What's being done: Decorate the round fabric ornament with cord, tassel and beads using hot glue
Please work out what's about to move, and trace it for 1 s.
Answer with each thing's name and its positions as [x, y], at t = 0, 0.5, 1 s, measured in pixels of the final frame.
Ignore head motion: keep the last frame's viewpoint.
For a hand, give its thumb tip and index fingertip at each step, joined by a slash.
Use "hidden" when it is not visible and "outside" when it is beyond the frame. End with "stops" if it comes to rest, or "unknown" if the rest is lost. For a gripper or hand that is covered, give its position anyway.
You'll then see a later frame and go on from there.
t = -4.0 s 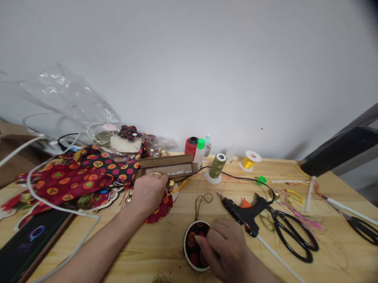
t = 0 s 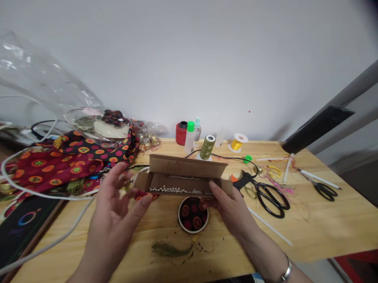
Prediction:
long brown cardboard box: [184, 178] [169, 188] [169, 194]
left hand: [150, 191]/[127, 163] [161, 211]/[158, 185] [158, 212]/[151, 190]
right hand: [210, 183]/[206, 182] [204, 169]/[201, 182] [196, 170]/[195, 175]

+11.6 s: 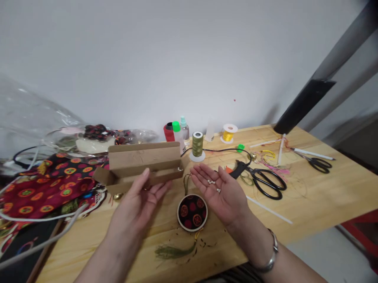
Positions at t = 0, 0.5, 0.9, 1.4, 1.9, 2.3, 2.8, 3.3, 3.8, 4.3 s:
long brown cardboard box: [144, 166] [131, 154] [141, 150] [144, 153] stops
handful of small white beads: [213, 185] [210, 189] [207, 189] [206, 188] [205, 188] [192, 207] [187, 220] [180, 220] [181, 223] hidden
left hand: [150, 171]/[154, 163] [134, 159]/[141, 155] [139, 155]/[141, 157] [135, 161]/[142, 157] [145, 177]/[153, 174] [182, 188]/[192, 178] [182, 191]/[190, 179] [175, 190]/[189, 180] [177, 192]/[192, 183] [186, 199]/[189, 206]
right hand: [216, 168]/[204, 166] [211, 171]/[199, 171] [208, 171]/[197, 172] [207, 171]/[196, 171] [208, 169]/[195, 167] [205, 185]/[184, 172] [189, 192]/[174, 184] [185, 199]/[175, 201] [188, 205]/[186, 216] [191, 196]/[186, 202]

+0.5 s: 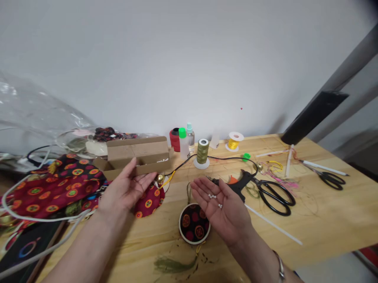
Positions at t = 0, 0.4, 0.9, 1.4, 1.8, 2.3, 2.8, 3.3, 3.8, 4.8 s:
long brown cardboard box: [138, 157] [147, 154] [149, 157] stops
handful of small white beads: [214, 199] [212, 199] [210, 198] [209, 198] [196, 219] [190, 231] [182, 230] [184, 234] hidden hidden
single small white bead: hidden hidden hidden hidden hidden hidden hidden hidden [189, 210] [176, 206]
left hand: [140, 162]/[146, 159] [145, 159]/[146, 160] [140, 165]/[147, 161] [149, 182]/[157, 179] [186, 196]/[196, 187] [185, 199]/[194, 187] [178, 197]/[194, 188] [181, 200]/[196, 192] [190, 209]/[193, 217] [177, 205]/[168, 220]
right hand: [216, 180]/[204, 180] [213, 180]/[202, 180] [212, 179]/[201, 179] [213, 178]/[201, 175] [212, 198]/[189, 181] [195, 203]/[179, 192] [189, 209]/[179, 211] [191, 215]/[189, 227] [195, 206]/[190, 212] [227, 181]/[223, 182]

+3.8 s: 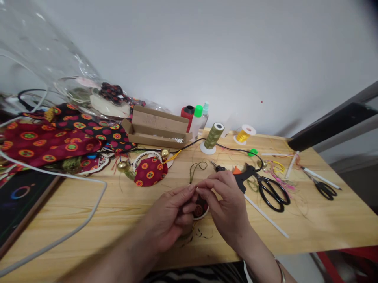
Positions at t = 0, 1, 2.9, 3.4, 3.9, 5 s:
black hot glue gun: [240, 178] [240, 178] [240, 178] [240, 178] [240, 178] [258, 171]
single small white bead: [196, 187] [182, 181] [178, 182] [181, 182] [180, 182] [182, 184]
left hand: [198, 187]/[198, 194] [185, 180]/[171, 192] [182, 179]/[168, 194] [183, 180]/[167, 194] [182, 180]/[167, 194] [186, 181]/[181, 189]
right hand: [202, 185]/[197, 189] [234, 169]/[229, 169] unknown

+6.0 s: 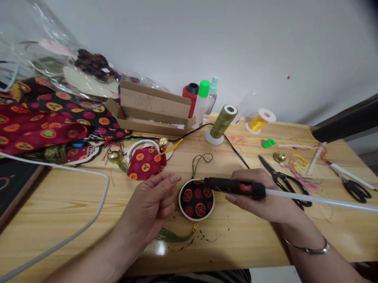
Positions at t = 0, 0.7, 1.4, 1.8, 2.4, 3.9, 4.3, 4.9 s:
black hot glue gun: [237, 188] [234, 188] [271, 165] [273, 163] [276, 163] [275, 163] [277, 163] [260, 172]
single small white bead: [179, 178] [180, 179] [195, 186] [197, 182] stops
left hand: [182, 177]/[170, 187] [183, 179]/[173, 186] [191, 188]/[193, 187] [194, 180]/[196, 182] [193, 181]/[196, 182] [192, 180]/[194, 181] [182, 164]/[187, 169] [165, 196]/[170, 184]
right hand: [225, 193]/[242, 200] [222, 193]/[238, 199] [279, 170]/[257, 174] [282, 167]/[259, 174] [286, 167]/[264, 174] [285, 166]/[261, 170] [285, 167]/[264, 173] [260, 179]/[244, 177]

